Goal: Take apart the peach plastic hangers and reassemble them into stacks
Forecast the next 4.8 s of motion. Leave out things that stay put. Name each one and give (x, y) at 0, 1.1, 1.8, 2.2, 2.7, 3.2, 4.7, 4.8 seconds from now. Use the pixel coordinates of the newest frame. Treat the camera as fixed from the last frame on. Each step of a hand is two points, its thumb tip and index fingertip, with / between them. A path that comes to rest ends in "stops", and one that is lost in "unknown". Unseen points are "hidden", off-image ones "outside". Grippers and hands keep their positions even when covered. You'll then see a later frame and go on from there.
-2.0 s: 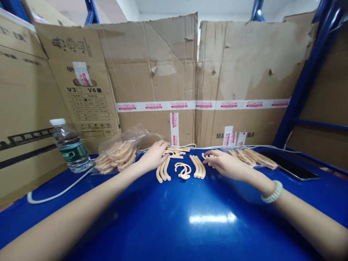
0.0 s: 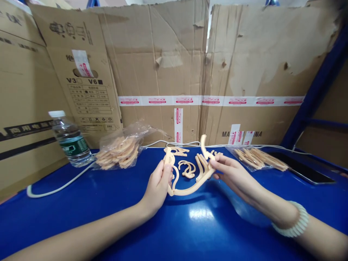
peach folding plastic hanger: (182, 188) (172, 209) (176, 220) (173, 206) (179, 197) (180, 192) (182, 180) (183, 180)
small peach hanger clip piece: hidden (213, 184) (219, 205) (213, 167) (225, 150) (224, 157) hidden hidden
left hand: (173, 163)/(173, 173) (196, 195)/(196, 199) (190, 198)/(188, 210) (194, 184)/(194, 194) (187, 170)/(187, 171) (184, 167)/(184, 163) (186, 171)/(189, 170) (185, 169)/(189, 173)
right hand: (208, 161)/(211, 166) (197, 194)/(194, 195) (205, 198)/(197, 206) (214, 170)/(206, 171) (228, 156)/(222, 150) (229, 156)/(222, 155) (196, 187)/(196, 189) (198, 185)/(198, 189)

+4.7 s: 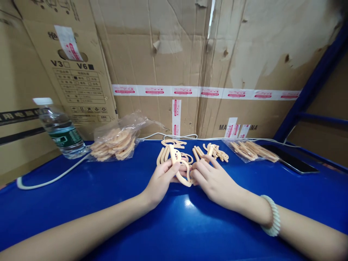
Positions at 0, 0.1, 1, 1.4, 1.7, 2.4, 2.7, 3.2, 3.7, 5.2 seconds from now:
curved peach hanger arm: (208, 156) (211, 156) (230, 145) (208, 159) (209, 158) (209, 160) (208, 161) (206, 156) (205, 153) (207, 156)
left hand: (184, 161)/(187, 161) (184, 160)/(187, 164) (177, 159)/(179, 168) (180, 159)/(179, 169) (179, 159)/(179, 169) (180, 159)/(180, 169) (181, 158)/(180, 169) (181, 158)/(180, 168) (181, 158)/(180, 168) (183, 162)/(186, 162)
right hand: (193, 177)/(193, 179) (195, 175)/(195, 179) (211, 155)/(208, 156) (210, 162)/(205, 167) (211, 162)/(205, 163) (208, 171)/(206, 162) (204, 173)/(197, 160) (203, 179)/(194, 166) (203, 175)/(194, 164) (198, 182)/(186, 172)

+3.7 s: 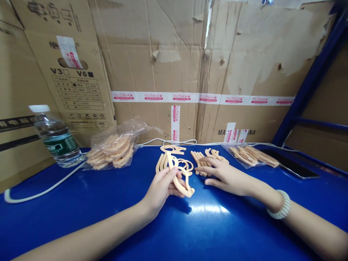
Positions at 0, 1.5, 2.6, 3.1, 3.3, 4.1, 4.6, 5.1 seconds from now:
peach folding plastic hanger: (179, 178) (179, 179) (179, 198) (178, 207) (172, 204) (181, 189) (176, 185) (181, 177)
small peach hanger clip piece: hidden hidden (211, 200) (205, 189) (209, 176) (218, 156) hidden hidden
peach hanger hook: hidden hidden hidden hidden hidden hidden (194, 174) (200, 168)
left hand: (182, 166)/(180, 177) (183, 170)/(186, 170) (183, 184)/(186, 180) (183, 181)/(183, 189) (183, 174)/(185, 183) (178, 166)/(175, 168) (175, 165)/(172, 166) (179, 171)/(180, 157)
right hand: (204, 183)/(194, 171) (200, 192)/(187, 181) (194, 182)/(189, 194) (196, 185)/(195, 199) (204, 168)/(202, 176) (223, 157)/(214, 159) (193, 208)/(181, 194) (196, 196)/(195, 189)

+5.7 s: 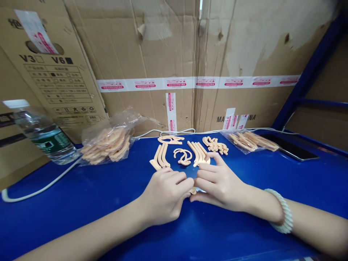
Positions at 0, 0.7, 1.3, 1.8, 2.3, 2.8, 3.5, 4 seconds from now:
peach folding plastic hanger: (166, 175) (151, 152) (148, 165) (150, 162) (147, 149) (150, 154) (153, 160) (156, 158)
peach hanger hook: (200, 174) (202, 167) (201, 163) (201, 164) (201, 163) (200, 164) (200, 164) (181, 158)
left hand: (188, 189)/(185, 195) (173, 166)/(171, 171) (150, 169)/(155, 165) (154, 169)/(149, 164) (145, 160)/(146, 163) (145, 170)/(160, 159) (156, 169)/(153, 163) (159, 166)/(159, 158)
right hand: (191, 196)/(201, 190) (194, 176)/(199, 174) (196, 168)/(200, 169) (195, 169)/(200, 169) (195, 168)/(199, 169) (195, 169)/(199, 170) (194, 169)/(194, 167) (178, 166)/(178, 162)

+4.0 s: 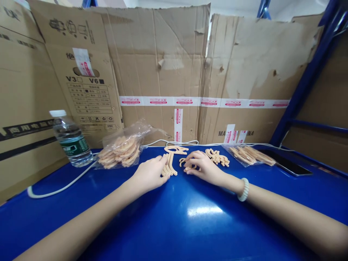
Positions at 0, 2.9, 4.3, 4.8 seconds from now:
peach folding plastic hanger: (176, 150) (176, 150) (180, 147) (194, 142)
right hand: (186, 173)/(185, 170) (218, 153)/(215, 157) (182, 147)/(183, 145) (202, 144)/(198, 140)

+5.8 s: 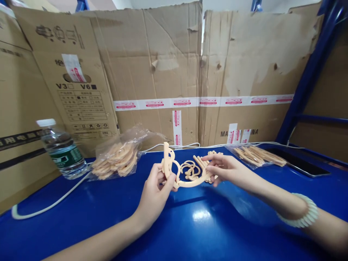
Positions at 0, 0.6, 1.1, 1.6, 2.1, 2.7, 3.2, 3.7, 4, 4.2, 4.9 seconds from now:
peach folding plastic hanger: (182, 178) (187, 198) (177, 222) (177, 234) (175, 234) (172, 207) (179, 207) (180, 201) (185, 197) (180, 190) (176, 190)
small peach hanger clip piece: hidden (218, 165) (217, 181) (230, 225) (249, 237) (224, 154) (221, 161) hidden hidden hidden hidden
curved peach hanger arm: hidden hidden hidden hidden hidden hidden hidden hidden (204, 174) (210, 172) (215, 154)
left hand: (177, 174)/(172, 172) (190, 196)/(187, 192) (194, 194)/(194, 195) (191, 202)/(189, 216) (191, 200)/(191, 217) (178, 182)/(181, 177) (179, 184)/(184, 175) (171, 173)/(180, 176) (185, 182)/(187, 188) (181, 179)/(185, 187) (177, 177)/(180, 184)
right hand: (204, 170)/(200, 165) (202, 178)/(208, 173) (197, 191)/(193, 192) (203, 211)/(198, 212) (211, 213)/(199, 214) (228, 155)/(221, 154) (220, 155)/(215, 151) (195, 223)/(192, 224) (195, 205)/(197, 209) (195, 199)/(199, 205) (218, 163)/(216, 168)

